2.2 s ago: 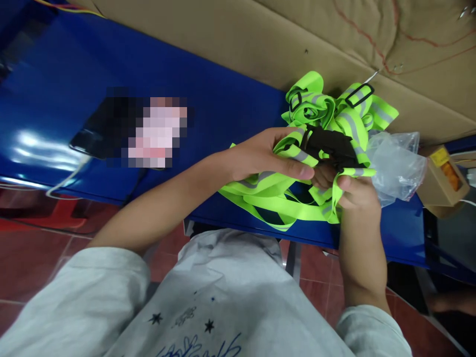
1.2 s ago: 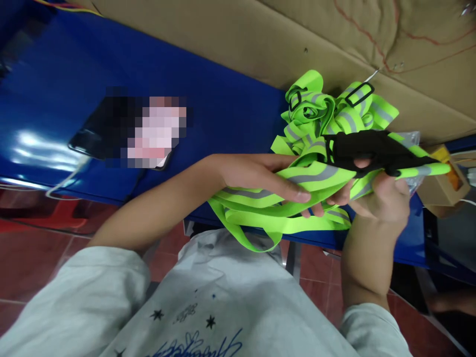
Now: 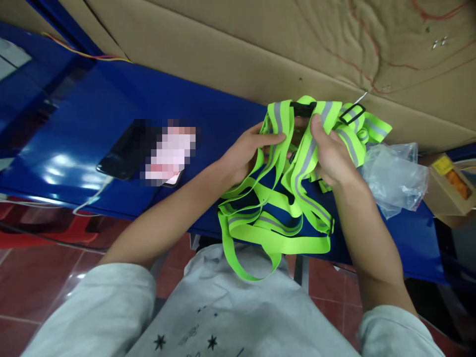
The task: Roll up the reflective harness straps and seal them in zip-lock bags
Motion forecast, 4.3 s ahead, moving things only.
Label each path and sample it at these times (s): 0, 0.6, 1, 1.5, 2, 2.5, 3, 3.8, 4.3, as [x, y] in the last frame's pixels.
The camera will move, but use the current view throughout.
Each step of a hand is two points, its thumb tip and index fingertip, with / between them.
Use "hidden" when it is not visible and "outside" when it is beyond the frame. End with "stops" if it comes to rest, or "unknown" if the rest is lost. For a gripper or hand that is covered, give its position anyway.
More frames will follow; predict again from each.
neon green reflective harness with black buckle: [290, 183] [285, 187] [280, 190] [282, 191] [281, 197] [277, 201] [292, 183] [284, 174] [274, 169]
left hand: [289, 134]/[287, 131] [298, 138]/[292, 140] [301, 156]/[294, 146] [297, 146]/[291, 150] [303, 157]/[297, 144] [307, 175]/[305, 159] [315, 191]/[315, 180] [305, 149]/[303, 141] [287, 129]/[284, 127]

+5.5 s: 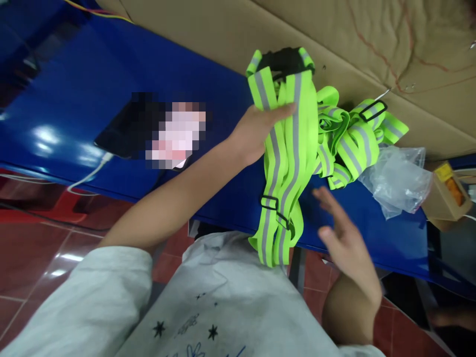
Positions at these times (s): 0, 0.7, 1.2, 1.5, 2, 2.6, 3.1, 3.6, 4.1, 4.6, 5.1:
neon green reflective harness with black buckle: [285, 154] [313, 186] [312, 182] [308, 185] [303, 190] [305, 191] [307, 184] [305, 193] [308, 187] [293, 190] [302, 183]
left hand: [300, 104]/[298, 105] [319, 194]/[327, 178] [337, 164]/[335, 161] [339, 176]/[336, 164] [336, 186]/[331, 172] [338, 167]/[333, 163] [333, 173]/[342, 177] [337, 153]/[341, 169] [330, 173]/[330, 175] [330, 157]/[327, 159] [328, 174]/[324, 169]
right hand: [311, 222]/[318, 186] [352, 145]/[347, 138] [346, 141]/[345, 128] [336, 143]/[339, 125] [331, 156]/[333, 137] [339, 174]/[339, 130] [332, 150]/[333, 129] [343, 182]/[331, 154] [328, 164]/[338, 149] [324, 177]/[313, 155] [320, 167]/[327, 152]

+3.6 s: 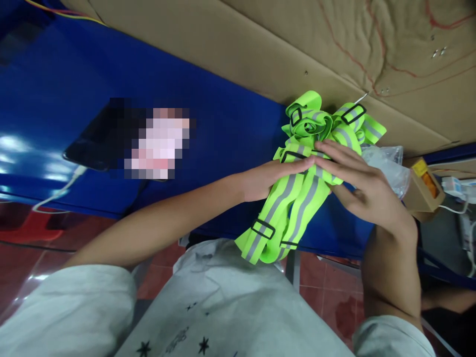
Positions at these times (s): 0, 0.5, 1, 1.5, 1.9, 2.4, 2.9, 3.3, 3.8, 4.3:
neon green reflective harness with black buckle: [294, 198] [297, 191] [283, 195] [292, 188] [294, 191] [294, 178] [293, 183] [294, 187] [303, 179] [304, 164]
left hand: [321, 159]/[327, 173] [317, 178]/[317, 179] [316, 162]/[314, 163] [315, 178]/[312, 173] [314, 189]/[310, 185] [314, 179]/[314, 171] unknown
right hand: [330, 185]/[316, 160] [314, 168]/[324, 153] [311, 180]/[300, 161] [308, 171]/[314, 155] [312, 180]/[313, 160] [319, 180]/[313, 160] [311, 180]/[308, 156] [303, 190]/[304, 153] [304, 177]/[321, 149] [302, 185]/[303, 165]

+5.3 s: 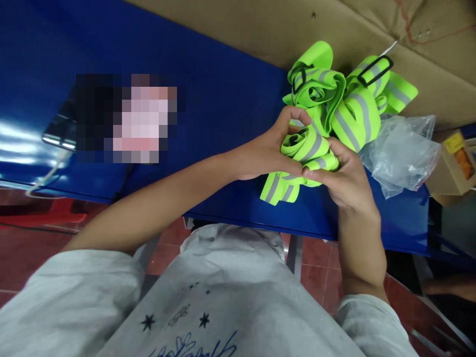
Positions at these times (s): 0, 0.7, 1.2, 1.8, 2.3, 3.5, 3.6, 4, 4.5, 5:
neon green reflective harness with black buckle: [303, 157] [318, 139] [294, 111] [301, 127] [324, 172] [305, 171] [303, 166] [317, 145] [320, 167] [318, 166]
clear zip-lock bag: hidden hidden hidden [393, 153] [393, 157] [369, 111] [386, 103] [335, 75] [340, 86] [346, 126]
left hand: [312, 177]/[309, 129] [335, 147]/[325, 122] [320, 115]/[317, 95] [315, 133]/[312, 112] [330, 196]/[337, 166] [312, 184]/[316, 148] [312, 179]/[314, 149] [328, 160]/[319, 121] [316, 180]/[323, 139] [322, 170]/[320, 150]
right hand: [299, 174]/[309, 154] [316, 155]/[334, 121] [284, 153]/[292, 109] [407, 183]/[407, 168] [369, 170]/[390, 172] [323, 168]/[311, 164] [323, 172]/[309, 166] [348, 166]/[370, 143] [354, 160]/[357, 145] [339, 181]/[343, 172]

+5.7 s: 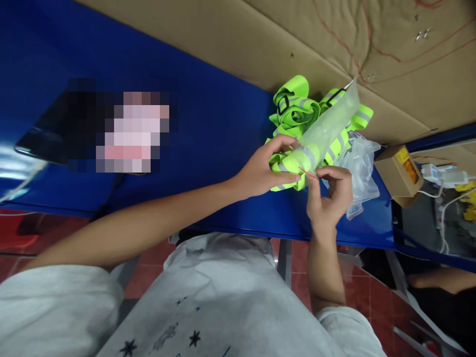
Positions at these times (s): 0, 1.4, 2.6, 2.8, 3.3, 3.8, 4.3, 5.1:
neon green reflective harness with black buckle: [295, 166] [292, 161] [291, 151] [292, 152] [294, 147] [287, 132] [288, 139] [281, 130]
clear zip-lock bag: [327, 129] [332, 131] [309, 90] [297, 89] [295, 109] [286, 118] [291, 140] [274, 131]
left hand: [302, 180]/[297, 151] [301, 149]/[299, 143] [304, 147]/[285, 129] [309, 151]/[298, 131] [308, 165]/[308, 149] unknown
right hand: [309, 176]/[314, 172] [306, 186]/[320, 175] [301, 167]/[299, 150] [311, 165]/[302, 150] [311, 156]/[310, 155] [294, 160]/[316, 148] [302, 166]/[313, 137] [302, 135]/[313, 149]

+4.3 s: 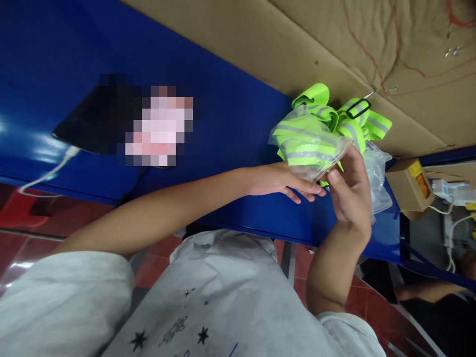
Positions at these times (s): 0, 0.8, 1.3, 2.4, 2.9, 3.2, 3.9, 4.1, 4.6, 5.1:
neon green reflective harness with black buckle: [307, 145] [300, 135] [310, 154] [278, 176] [275, 178] [276, 179] [277, 184] [277, 187] [276, 195] [275, 204]
clear zip-lock bag: [309, 146] [292, 135] [313, 153] [283, 165] [280, 167] [281, 167] [282, 173] [282, 176] [279, 186] [277, 194]
left hand: [325, 184]/[326, 187] [355, 217]/[353, 175] [316, 177]/[322, 141] [305, 127]/[303, 138] [310, 157]/[301, 147] [308, 159]/[299, 150] [310, 160]/[303, 156] [310, 163]/[304, 160] [310, 175]/[307, 168] [302, 185]/[304, 175]
right hand: [320, 172]/[333, 144] [322, 142]/[330, 156] [340, 167]/[326, 156] [320, 167]/[319, 170] [318, 168]/[318, 173] [318, 168]/[318, 174] [316, 169]/[316, 176] [313, 171]/[315, 177] [308, 177]/[311, 179] [302, 180]/[306, 182]

